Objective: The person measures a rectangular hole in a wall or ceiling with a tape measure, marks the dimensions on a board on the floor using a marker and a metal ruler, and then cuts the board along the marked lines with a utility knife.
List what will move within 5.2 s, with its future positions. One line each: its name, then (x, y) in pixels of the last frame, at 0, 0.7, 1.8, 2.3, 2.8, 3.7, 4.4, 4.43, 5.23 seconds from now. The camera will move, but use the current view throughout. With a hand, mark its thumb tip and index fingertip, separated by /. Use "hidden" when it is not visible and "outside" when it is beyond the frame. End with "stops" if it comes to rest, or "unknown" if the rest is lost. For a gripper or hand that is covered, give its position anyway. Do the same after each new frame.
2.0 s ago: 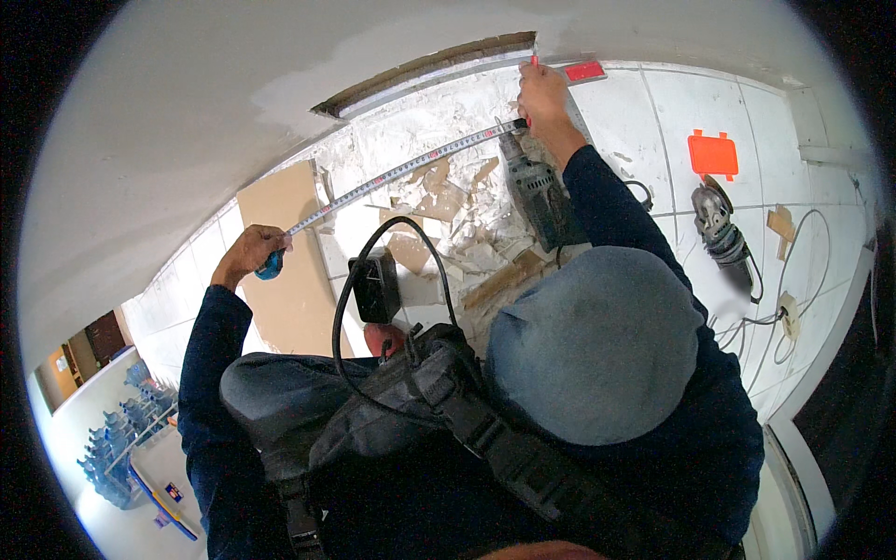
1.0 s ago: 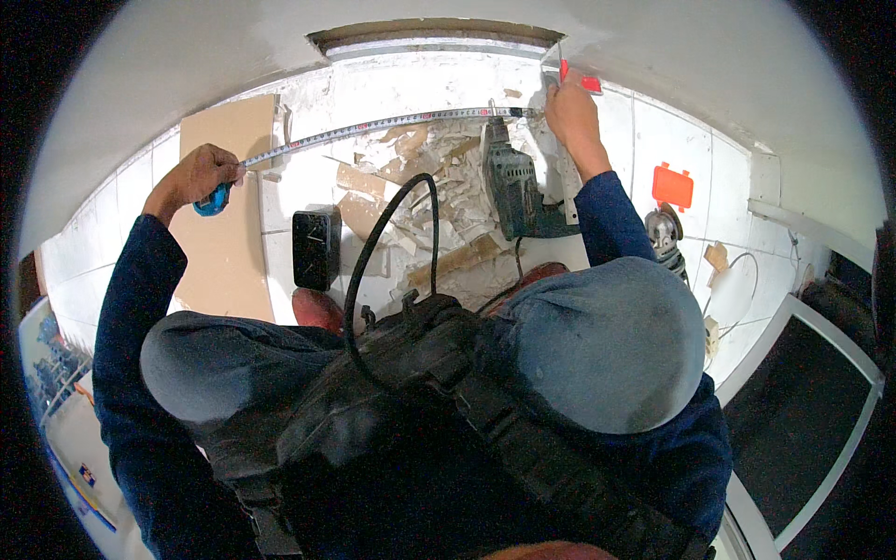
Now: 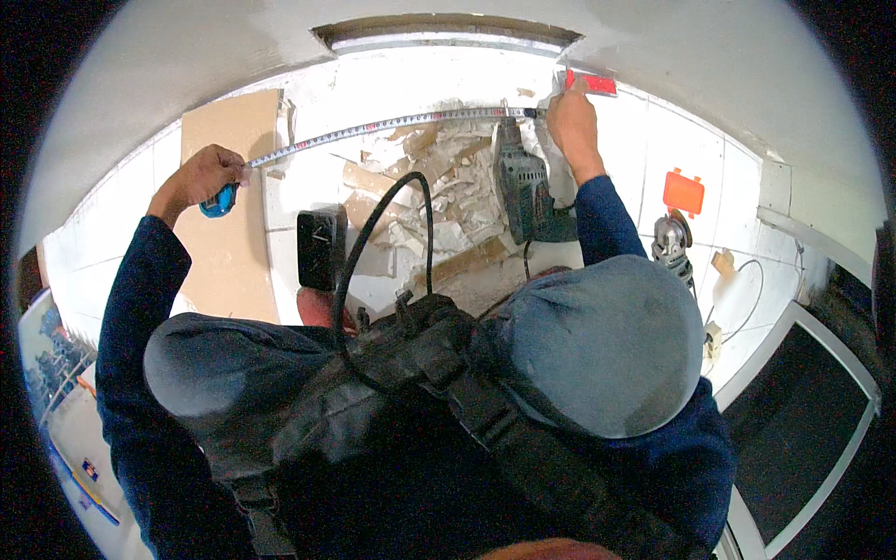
blue tape measure: (218, 200) (216, 235) (308, 205) (84, 129) hidden hidden hidden hidden hidden
red utility knife: (570, 78) (512, 48) (402, 136) (496, 108) (491, 123) (493, 129) (423, 25) (413, 20) (406, 60)
left hand: (243, 173)/(239, 180) (243, 207)/(238, 215) (354, 185)/(339, 162) (121, 78)/(114, 78) unknown
right hand: (557, 93)/(572, 91) (513, 68)/(523, 61) (391, 172)/(389, 167) (479, 122)/(476, 114) (481, 133)/(478, 125) (479, 137)/(475, 127) (439, 15)/(384, 11) (423, 4)/(369, 7) (350, 54)/(352, 37)

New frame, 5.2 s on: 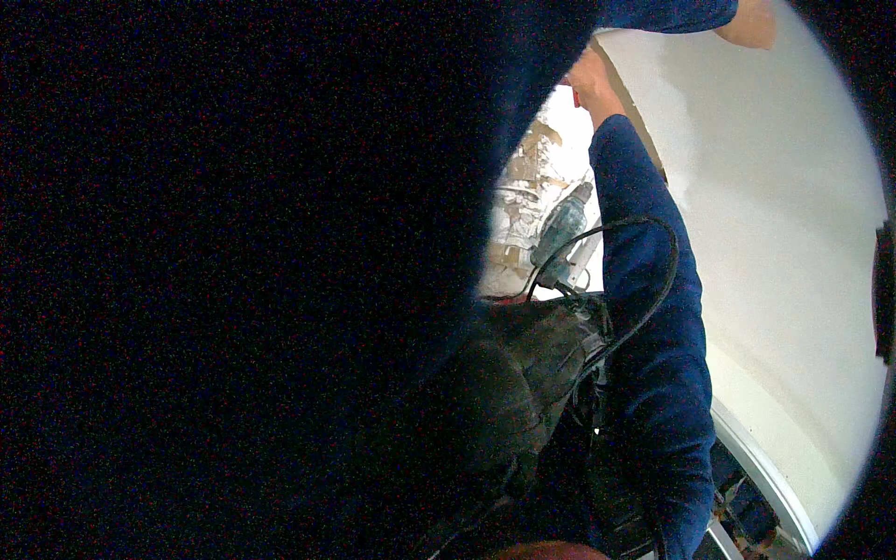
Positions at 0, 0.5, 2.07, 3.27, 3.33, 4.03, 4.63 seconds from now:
red utility knife: (575, 95) (581, 47) (582, 48) (562, 42) (562, 43) (570, 137) (582, 130)
left hand: (731, 12)/(729, 8) (726, 9)/(724, 4) (703, 1)/outside outside outside outside outside
right hand: (558, 55)/(562, 44) (565, 50)/(564, 43) (567, 55)/(570, 41) (591, 36)/(590, 39) (592, 40)/(590, 43) (592, 130)/(586, 126) (571, 115)/(579, 126)

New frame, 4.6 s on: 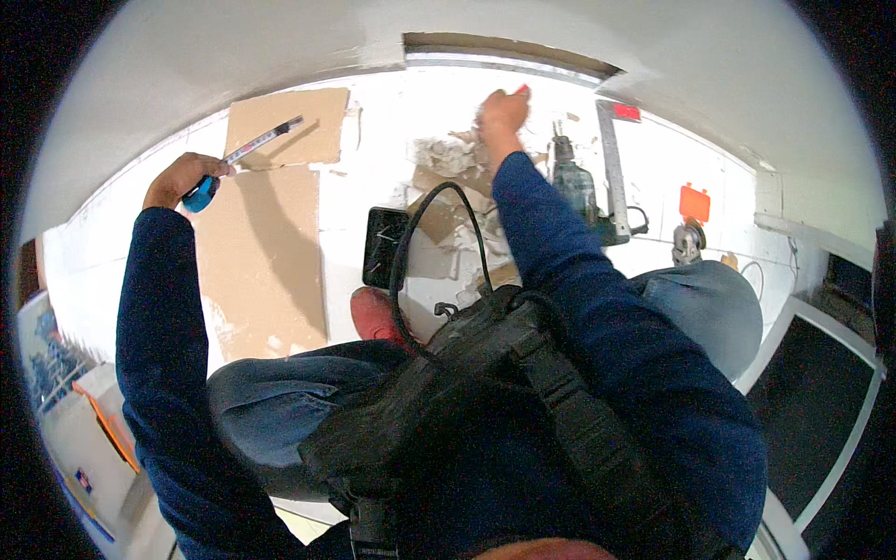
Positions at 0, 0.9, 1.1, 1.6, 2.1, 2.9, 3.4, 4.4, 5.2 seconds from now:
blue tape measure: (200, 193) (197, 204) (196, 206) (212, 173) (216, 171) (180, 236) (231, 243) (350, 262) (350, 262)
red utility knife: (521, 92) (427, 80) (421, 93) (484, 81) (546, 76) (431, 75) (387, 104) (305, 175) (326, 190)
large drywall board, brown on one side and white on the other: (262, 259) (262, 259) (262, 259) (262, 259) (262, 259) (262, 259) (262, 259) (255, 259) (266, 241)
left hand: (223, 167)/(224, 174) (219, 183)/(219, 192) (219, 188)/(212, 197) (233, 149)/(228, 160) (242, 149)/(236, 159) (207, 207)/(204, 204) (351, 331)/(352, 326) (236, 299)/(234, 298) (237, 300)/(233, 304)
right hand: (499, 91)/(517, 91) (415, 92)/(426, 84) (420, 102)/(435, 93) (542, 99)/(547, 98) (524, 83)/(543, 76) (409, 96)/(410, 98) (366, 222)/(351, 229) (326, 185)/(311, 175) (334, 209)/(324, 206)

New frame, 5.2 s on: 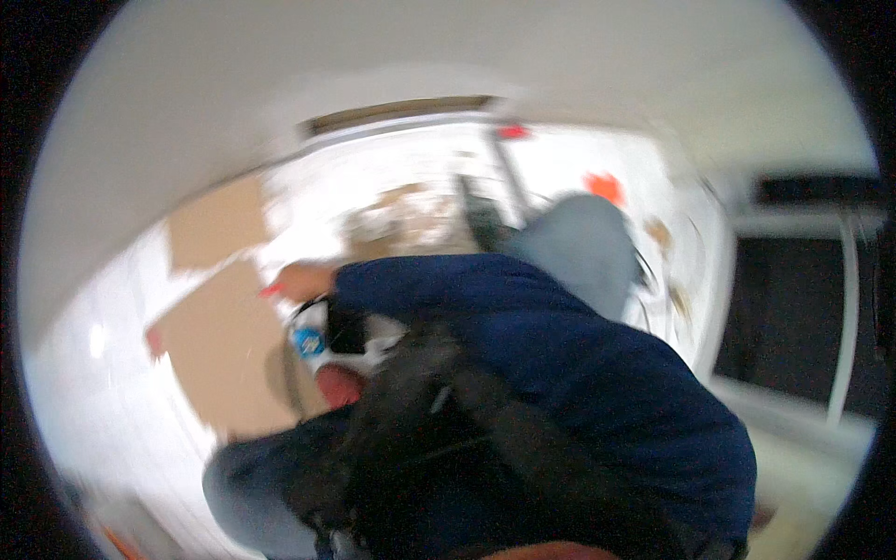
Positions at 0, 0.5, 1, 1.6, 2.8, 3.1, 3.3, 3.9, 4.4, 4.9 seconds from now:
blue tape measure: (308, 340) (308, 340) (308, 340) (308, 340) (308, 340) (308, 340) (308, 340) (314, 340) (281, 257) (316, 268)
red utility knife: (272, 290) (278, 230) (277, 222) (309, 213) (316, 246) (345, 190) (407, 173) (422, 214) (336, 213) (341, 213)
large drywall board, brown on one side and white on the other: (231, 350) (206, 408) (188, 468) (207, 401) (199, 380) (195, 375) (195, 361) stops
left hand: (221, 411)/(219, 416) (232, 493)/(237, 498) (196, 464)/(193, 466) (211, 386)/(201, 405) (269, 399)/(258, 405) (276, 354)/(258, 342) (219, 346)/(202, 345) (329, 355)/(314, 323) (296, 268)/(282, 211) (333, 281)/(319, 225)
right hand: (283, 305)/(274, 305) (279, 244)/(272, 247) (279, 238)/(274, 238) (317, 227)/(309, 226) (326, 242)/(315, 240) (357, 182)/(347, 184) (416, 174)/(403, 172) (438, 214)/(433, 212) (332, 232)/(343, 253) (329, 246)/(346, 253)

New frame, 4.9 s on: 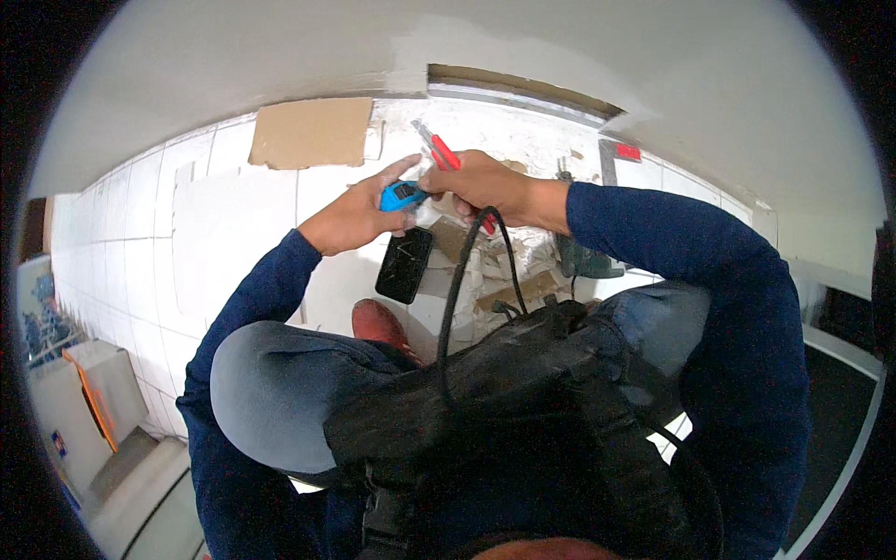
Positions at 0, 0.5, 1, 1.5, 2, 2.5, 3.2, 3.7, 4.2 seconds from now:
blue tape measure: (400, 196) (318, 242) (261, 169) (312, 107) (361, 91) (346, 93) (362, 92) (322, 185) (315, 392)
red utility knife: (447, 154) (501, 100) (594, 146) (595, 193) (624, 226) (616, 224) (619, 221) (610, 184) (539, 147)
left hand: (411, 217)/(417, 158) (329, 237)/(333, 231) (269, 171)/(270, 171) (324, 104)/(320, 107) (374, 90)/(366, 87) (358, 92)/(347, 93) (375, 88)/(360, 92) (328, 185)/(325, 185) (306, 375)/(312, 373)
right hand: (422, 180)/(435, 195) (481, 116)/(496, 127) (585, 153)/(593, 164) (599, 207)/(605, 203) (625, 237)/(628, 229) (620, 234)/(624, 228) (620, 229)/(623, 224) (601, 190)/(602, 187) (537, 151)/(538, 145)

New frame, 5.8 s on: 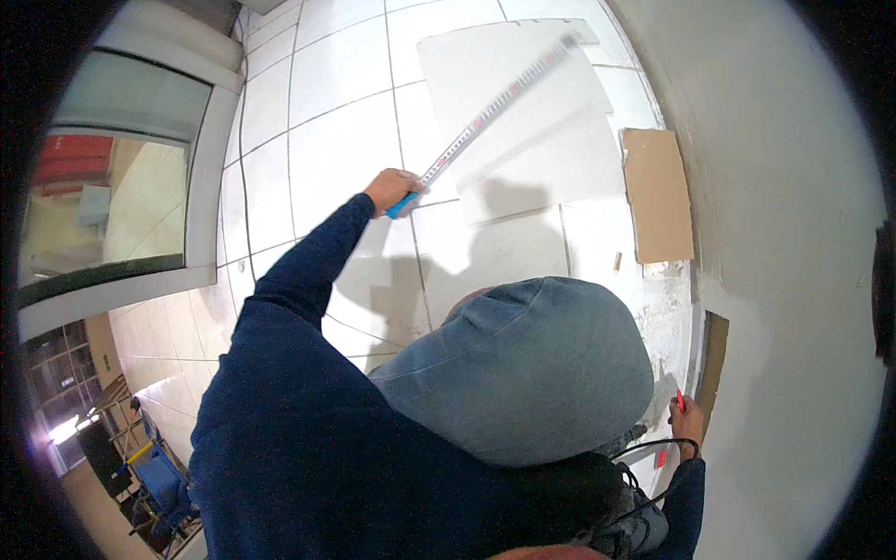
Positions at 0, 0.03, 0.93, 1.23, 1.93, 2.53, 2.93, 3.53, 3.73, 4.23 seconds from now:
blue tape measure: (402, 204) (404, 204) (491, 257) (495, 258) (489, 216) (512, 351) hidden hidden hidden (484, 354)
red utility knife: (680, 402) (680, 399) (683, 404) (684, 406) (687, 410) (644, 460) (634, 442) (636, 489) (641, 488) (638, 417)
large drywall board, brown on one side and white on the other: (518, 119) (518, 119) (518, 119) (518, 119) (518, 119) hidden hidden (517, 98) (518, 85) (504, 155)
metal square ruler with red label: (641, 452) (641, 452) (641, 452) (641, 452) (641, 452) (627, 457) (640, 449) (653, 475) (657, 465) (644, 391)
left hand: (411, 184)/(416, 188) (420, 182)/(424, 186) (501, 244)/(494, 239) (495, 233)/(498, 242) (498, 211)/(502, 217) (512, 330)/(511, 328) (480, 351)/(477, 347) (587, 186)/(606, 148) (592, 182)/(613, 144) (573, 240)/(600, 216)
right hand: (674, 400)/(675, 400) (674, 401)/(675, 402) (674, 405)/(676, 401) (676, 403)/(677, 400) (683, 411)/(688, 406) (635, 455)/(648, 455) (628, 445)/(651, 443) (632, 494)/(656, 475) (638, 493)/(662, 467) (635, 425)/(655, 391)

